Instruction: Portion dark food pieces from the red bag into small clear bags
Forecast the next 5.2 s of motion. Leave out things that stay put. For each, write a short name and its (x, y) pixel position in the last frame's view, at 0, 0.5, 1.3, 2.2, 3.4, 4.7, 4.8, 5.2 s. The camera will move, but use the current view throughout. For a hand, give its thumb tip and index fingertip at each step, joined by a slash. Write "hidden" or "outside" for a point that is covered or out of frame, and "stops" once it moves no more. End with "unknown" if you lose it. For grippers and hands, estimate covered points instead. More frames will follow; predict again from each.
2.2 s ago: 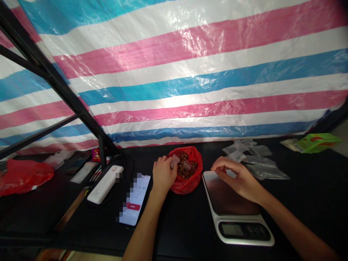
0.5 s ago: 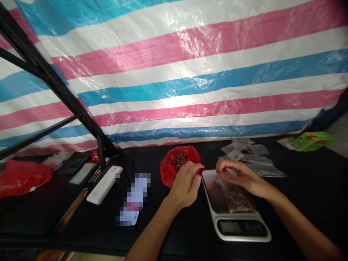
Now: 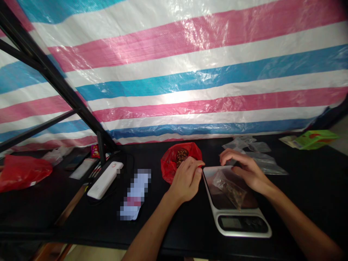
small clear zip bag of dark food pieces: (229, 190) (229, 190) (226, 188) (173, 153) (178, 157) (176, 157) (178, 159) (194, 164)
left hand: (200, 169)/(206, 166) (200, 168)/(205, 164) (205, 172)/(208, 169) (173, 157)/(172, 154) (183, 156)/(179, 148) (183, 157)/(175, 148) (184, 159)/(176, 148) (198, 171)/(189, 150)
right hand: (229, 167)/(224, 168) (227, 171)/(221, 172) (216, 172)/(217, 176) (216, 165)/(211, 163) (195, 155)/(188, 150) (189, 162)/(182, 149) (187, 167)/(181, 157) (206, 157)/(206, 162)

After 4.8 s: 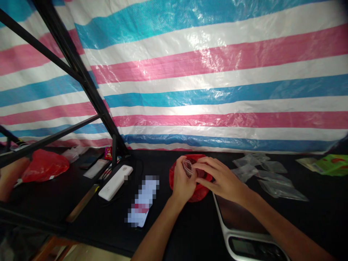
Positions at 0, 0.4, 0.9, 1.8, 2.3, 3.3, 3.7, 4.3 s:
small clear zip bag of dark food pieces: (188, 168) (205, 175) (238, 199) (238, 199) (233, 196) (184, 164) stops
left hand: (194, 170)/(187, 158) (208, 183)/(200, 161) (202, 178)/(201, 164) (194, 170)/(199, 165) (203, 175)/(205, 169) (182, 169)/(183, 166) (182, 168)/(183, 165) (188, 164)/(187, 164)
right hand: (198, 177)/(192, 167) (217, 170)/(218, 175) (238, 178)/(232, 177) (232, 168)/(229, 173) (226, 179)/(227, 183) (226, 167)/(221, 167) (224, 169)/(219, 170) (223, 171)/(218, 172)

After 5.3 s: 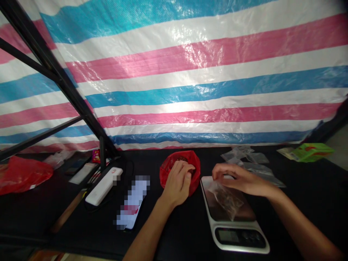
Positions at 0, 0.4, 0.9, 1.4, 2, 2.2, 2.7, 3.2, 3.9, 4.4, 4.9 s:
small clear zip bag of dark food pieces: (226, 199) (228, 197) (228, 197) (227, 197) (198, 178) (183, 163) (173, 162) (173, 161) (179, 165) (173, 164) (196, 180)
left hand: (190, 173)/(197, 171) (189, 171)/(196, 171) (187, 169)/(194, 172) (187, 169)/(194, 172) (206, 183)/(204, 175) (187, 167)/(185, 160) (171, 168)/(172, 162) (173, 164)/(174, 163) (180, 168)/(181, 166) (173, 166)/(175, 163) (201, 181)/(201, 182)
right hand: (215, 179)/(215, 181) (219, 173)/(213, 171) (219, 174)/(213, 172) (214, 178)/(211, 180) (209, 174)/(206, 179) (212, 167)/(208, 167) (213, 164)/(209, 164) (211, 166)/(208, 166) (208, 173)/(200, 162) (207, 173)/(198, 166) (206, 178)/(198, 168)

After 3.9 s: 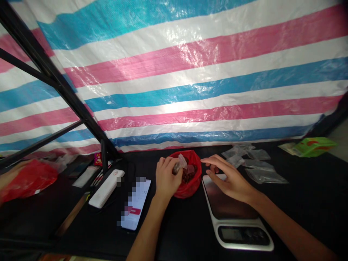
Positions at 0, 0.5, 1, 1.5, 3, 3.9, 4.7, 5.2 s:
small clear zip bag of dark food pieces: (179, 165) (174, 164) (197, 179) (231, 194) (229, 195) (224, 193) (224, 190) (231, 198)
left hand: (181, 167)/(182, 165) (174, 165)/(175, 163) (202, 179)/(202, 180) (194, 175)/(199, 168) (193, 175)/(200, 176) (207, 185)/(207, 186) (207, 183)/(211, 184) (195, 175)/(198, 166)
right hand: (208, 171)/(200, 161) (208, 172)/(198, 165) (206, 176)/(198, 167) (217, 176)/(223, 180) (222, 178)/(216, 180) (216, 181)/(213, 175) (215, 177)/(210, 171) (221, 176)/(224, 177)

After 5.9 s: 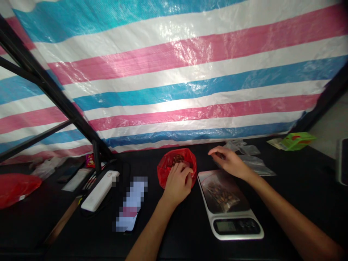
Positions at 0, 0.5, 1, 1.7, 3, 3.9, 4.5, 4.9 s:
small clear zip bag of dark food pieces: (221, 193) (221, 193) (221, 193) (198, 173) (190, 168) (218, 187) stops
left hand: (190, 173)/(194, 174) (179, 166)/(184, 166) (169, 161)/(174, 160) (168, 162)/(173, 161) (168, 161)/(173, 160) (186, 174)/(194, 175) (183, 172)/(190, 173) (192, 176)/(197, 172)
right hand: (212, 153)/(207, 153) (195, 148)/(194, 150) (195, 159)/(188, 155) (200, 178)/(192, 168) (191, 170)/(182, 160) (228, 149)/(225, 149) (218, 158)/(214, 158) (208, 172)/(206, 174)

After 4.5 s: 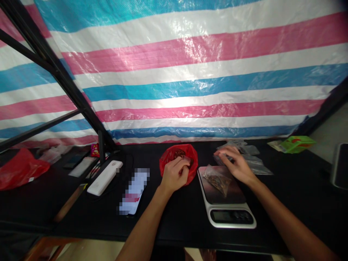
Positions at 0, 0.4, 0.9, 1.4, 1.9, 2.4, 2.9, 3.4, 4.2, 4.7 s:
small clear zip bag of dark food pieces: (218, 181) (216, 181) (201, 166) (202, 172) (204, 174) (207, 175) (207, 176) (212, 165) (204, 149) (204, 149)
left hand: (185, 165)/(191, 167) (193, 169)/(198, 166) (194, 164)/(198, 167) (197, 166)/(201, 167) (201, 168)/(204, 172) (203, 170)/(202, 172) (203, 171)/(200, 176) (193, 163)/(198, 162) (194, 167)/(197, 169) (191, 162)/(196, 162)
right hand: (219, 154)/(214, 155) (209, 167)/(207, 169) (209, 163)/(208, 154) (207, 164)/(206, 154) (207, 166)/(206, 158) (204, 169)/(203, 162) (203, 171)/(203, 165) (215, 157)/(217, 157) (213, 152)/(205, 148) (232, 156)/(222, 150)

